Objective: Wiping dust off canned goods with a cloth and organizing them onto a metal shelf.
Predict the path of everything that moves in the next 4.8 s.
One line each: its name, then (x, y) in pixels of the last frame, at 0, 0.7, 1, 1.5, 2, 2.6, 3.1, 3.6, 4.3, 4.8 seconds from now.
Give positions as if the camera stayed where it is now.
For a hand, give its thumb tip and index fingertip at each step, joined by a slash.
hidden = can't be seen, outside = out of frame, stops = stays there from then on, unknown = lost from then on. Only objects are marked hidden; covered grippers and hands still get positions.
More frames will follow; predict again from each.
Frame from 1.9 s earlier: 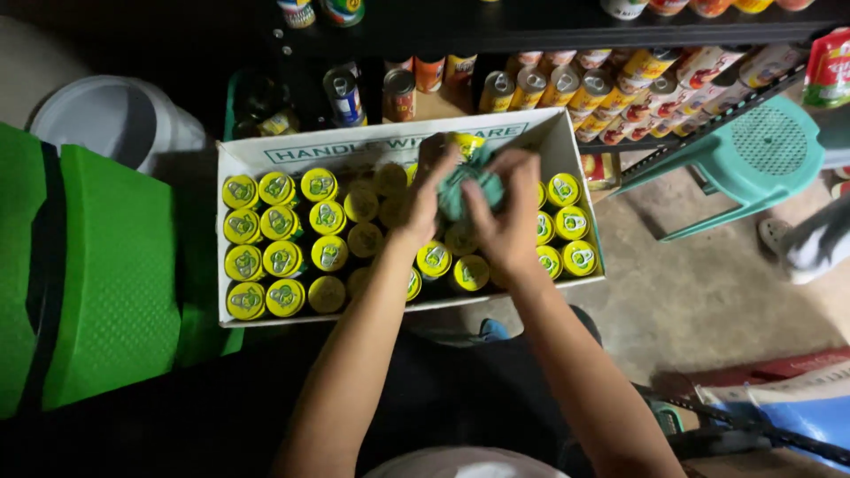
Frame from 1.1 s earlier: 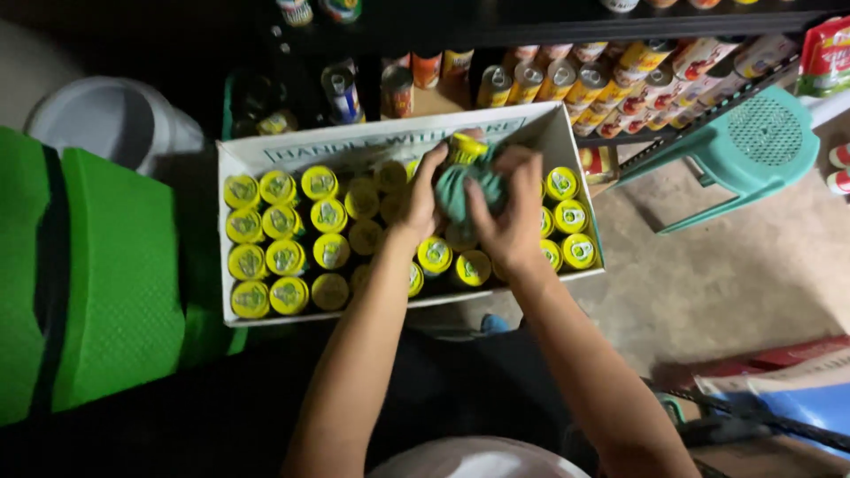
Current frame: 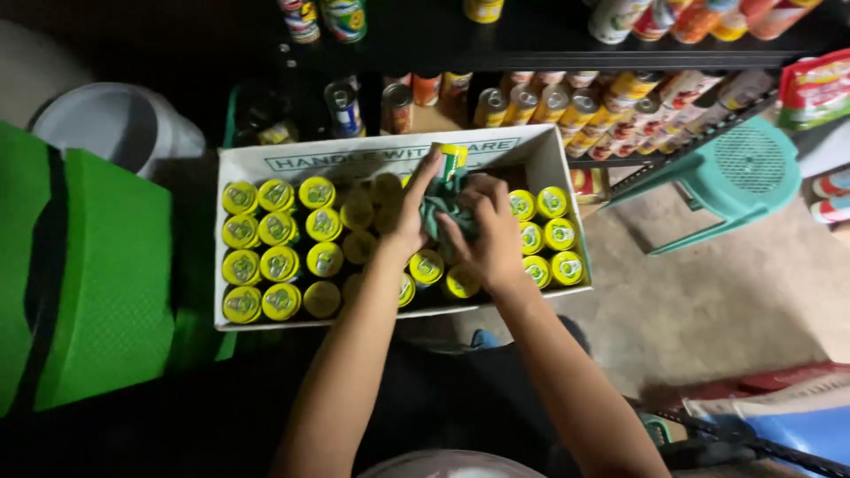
teal cloth: (448, 212) (468, 205) (445, 213) (445, 210) (476, 194) (473, 198) (476, 191) (477, 191) (479, 198) (463, 203)
yellow-green sardine can: (449, 170) (467, 172) (455, 166) (432, 146) (437, 160) (434, 156) (437, 153) (429, 157) (448, 181) (440, 179)
left hand: (438, 148)/(432, 145) (449, 157)/(462, 160) (436, 148)/(432, 142) (413, 140)/(451, 148) (438, 168)/(450, 164) (436, 162)/(442, 161) (437, 157)/(425, 179) (440, 167)/(427, 129) (443, 197)/(467, 162) (437, 191)/(458, 162)
right hand: (436, 216)/(460, 197) (476, 191)/(495, 177) (433, 217)/(456, 197) (432, 209)/(457, 189) (478, 179)/(496, 175) (468, 191)/(483, 183) (472, 184)/(490, 173) (478, 177)/(490, 165) (476, 188)/(490, 183) (452, 200)/(462, 191)

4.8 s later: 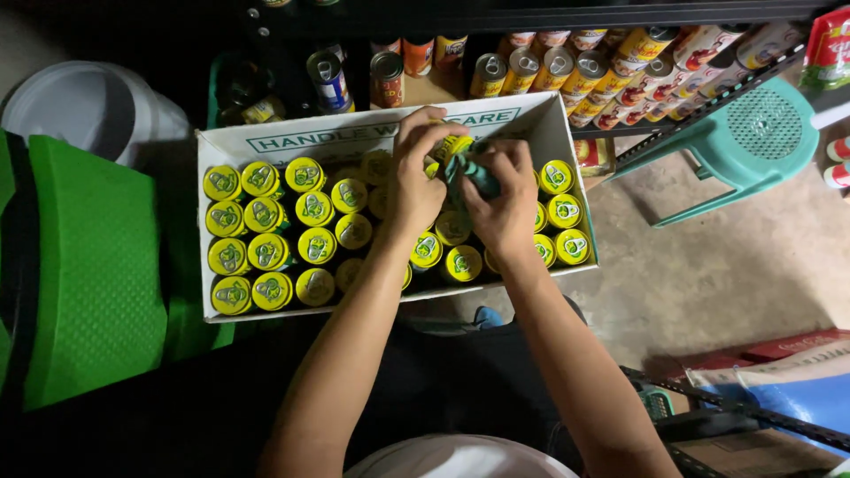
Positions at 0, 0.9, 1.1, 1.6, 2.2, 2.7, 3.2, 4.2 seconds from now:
teal cloth: (474, 177) (477, 190) (472, 214) (459, 219) (459, 219) (459, 219) (459, 219) (478, 178)
yellow-green sardine can: (449, 150) (432, 114) (439, 114) (438, 111) (479, 77) outside outside outside
left hand: (445, 163)/(470, 130) (457, 126)/(401, 86) (437, 134)/(391, 109) (420, 117)/(412, 100) (462, 106)/(456, 67) outside outside (404, 142)/(358, 110)
right hand: (461, 173)/(473, 163) (496, 153)/(490, 169) (492, 158)/(485, 156) (467, 152)/(476, 127) (474, 118)/(494, 90) outside outside (468, 164)/(490, 136)

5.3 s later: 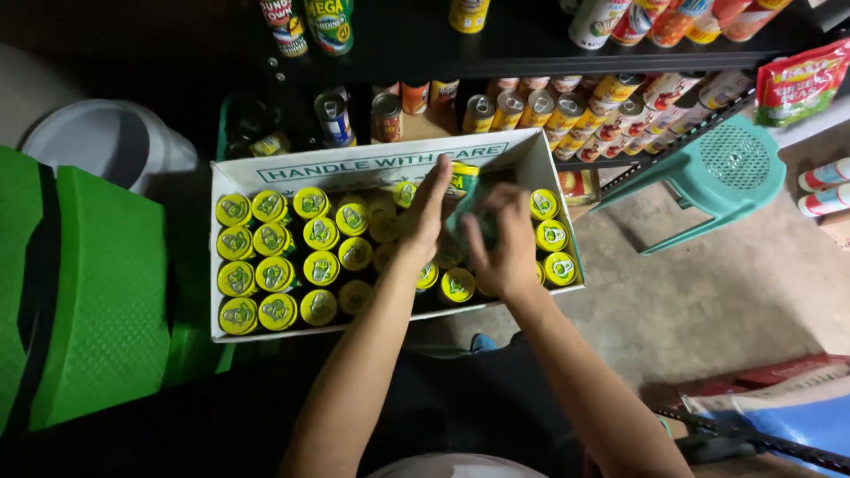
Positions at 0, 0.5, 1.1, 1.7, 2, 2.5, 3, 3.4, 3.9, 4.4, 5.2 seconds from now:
teal cloth: (471, 226) (474, 225) (464, 232) (464, 237) (506, 216) (507, 224) (517, 227) (464, 245) (466, 249) (476, 242) (476, 240)
yellow-green sardine can: (460, 186) (470, 188) (456, 186) (462, 191) (471, 211) (479, 215) (484, 218) (465, 198) (460, 198) (472, 193) (475, 185)
left hand: (448, 149)/(444, 152) (460, 165)/(466, 167) (449, 167)/(443, 162) (450, 176)/(462, 177) (457, 177)/(480, 180) (485, 189)/(500, 190) (488, 190)/(495, 186) (445, 179)/(447, 174) (437, 176)/(440, 172) (458, 164)/(463, 159) (478, 158)/(477, 165)
right hand: (462, 217)/(481, 209) (465, 218)/(481, 208) (450, 232)/(466, 215) (452, 234)/(469, 218) (503, 202)/(519, 194) (511, 210)/(525, 202) (527, 205)/(537, 197) (451, 242)/(466, 224) (455, 246)/(470, 224) (465, 233)/(489, 217) (468, 227)/(489, 206)

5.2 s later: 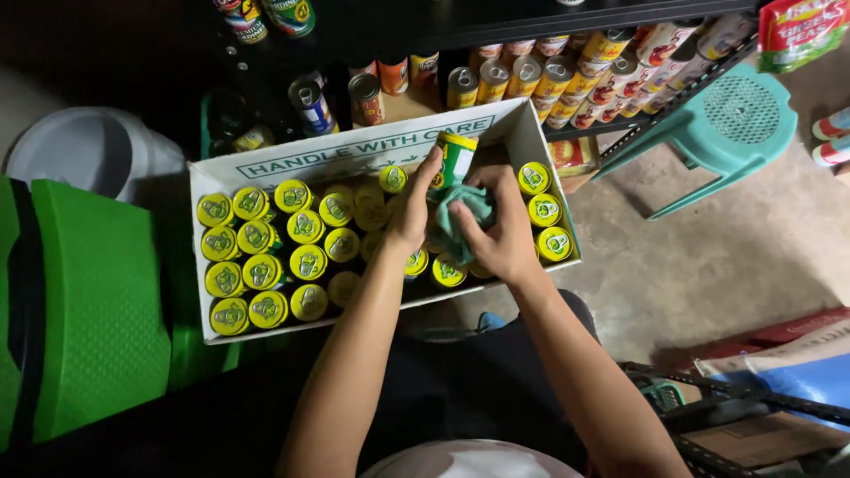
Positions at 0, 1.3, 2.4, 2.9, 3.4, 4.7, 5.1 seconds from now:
teal cloth: (460, 216) (484, 204) (479, 199) (473, 202) (468, 199) (468, 204) (471, 197)
yellow-green sardine can: (454, 161) (447, 161) (433, 151) (453, 163) (458, 166) (455, 172) (461, 176)
left hand: (452, 132)/(456, 140) (439, 151)/(446, 151) (449, 163)/(432, 128) (451, 178)/(455, 140) (454, 172)/(460, 142) (452, 180)/(464, 151) (453, 188)/(471, 160)
right hand: (450, 204)/(469, 181) (466, 188)/(497, 170) (477, 177)/(493, 169) (463, 184)/(495, 161) (469, 177)/(493, 157) (465, 186)/(486, 156) (480, 171)/(501, 157)

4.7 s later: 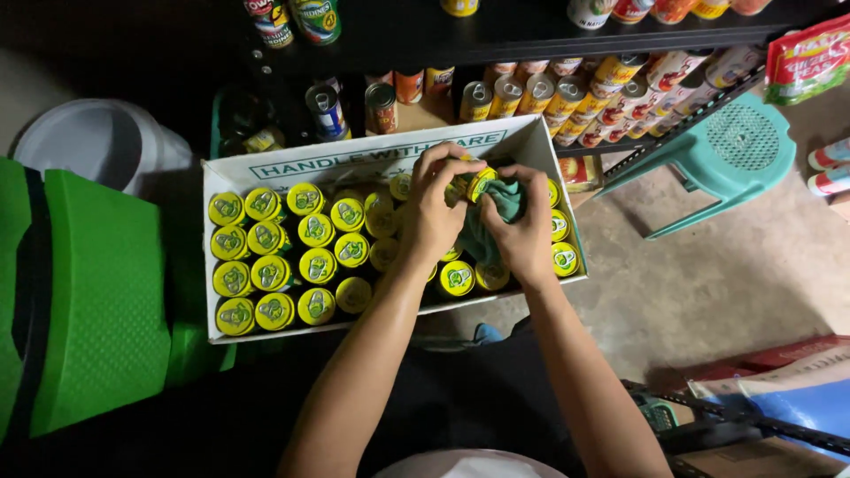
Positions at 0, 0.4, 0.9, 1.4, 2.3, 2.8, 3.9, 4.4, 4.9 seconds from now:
teal cloth: (493, 216) (498, 211) (487, 236) (497, 244) stops
yellow-green sardine can: (475, 183) (480, 188) (450, 147) (457, 165) (524, 14) outside outside outside outside
yellow-green sardine can: (460, 7) (460, 7) (460, 7) (460, 7) (460, 7) (460, 7) (460, 7) (460, 7) outside
left hand: (470, 191)/(486, 163) (469, 199)/(492, 172) (471, 161)/(428, 129) (446, 152)/(443, 129) (533, 43)/outside outside (517, 79)/outside (498, 76)/outside (493, 76)/outside
right hand: (482, 198)/(506, 170) (499, 184)/(520, 171) (510, 187)/(504, 180) (455, 204)/(481, 165) (528, 61)/outside outside unknown

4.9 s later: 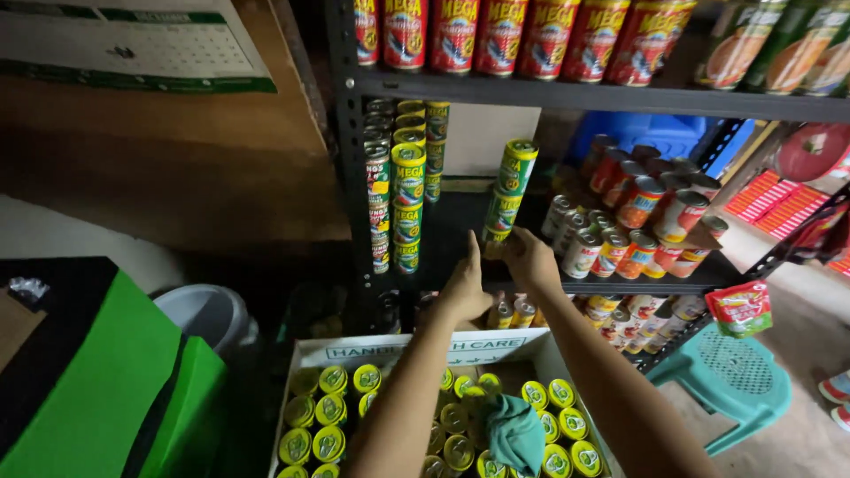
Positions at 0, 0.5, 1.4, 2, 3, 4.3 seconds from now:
yellow-green sardine can: (503, 210) (470, 191) (450, 175) stops
yellow-green sardine can: (515, 167) (477, 147) (453, 139) (451, 133) stops
yellow-green sardine can: (495, 243) (465, 223) (447, 209) stops
yellow-green sardine can: hidden hidden hidden (453, 380) (453, 380) (445, 360)
left hand: (500, 298)/(467, 236) (506, 285)/(483, 233) (491, 299)/(496, 268) (485, 301)/(497, 283) (486, 401)/(460, 402) (442, 384)/(463, 366)
right hand: (498, 251)/(508, 231) (469, 233)/(477, 215) (447, 217)/(456, 206) (487, 244)/(497, 232) (515, 438)/(526, 412) (516, 433)/(526, 405)

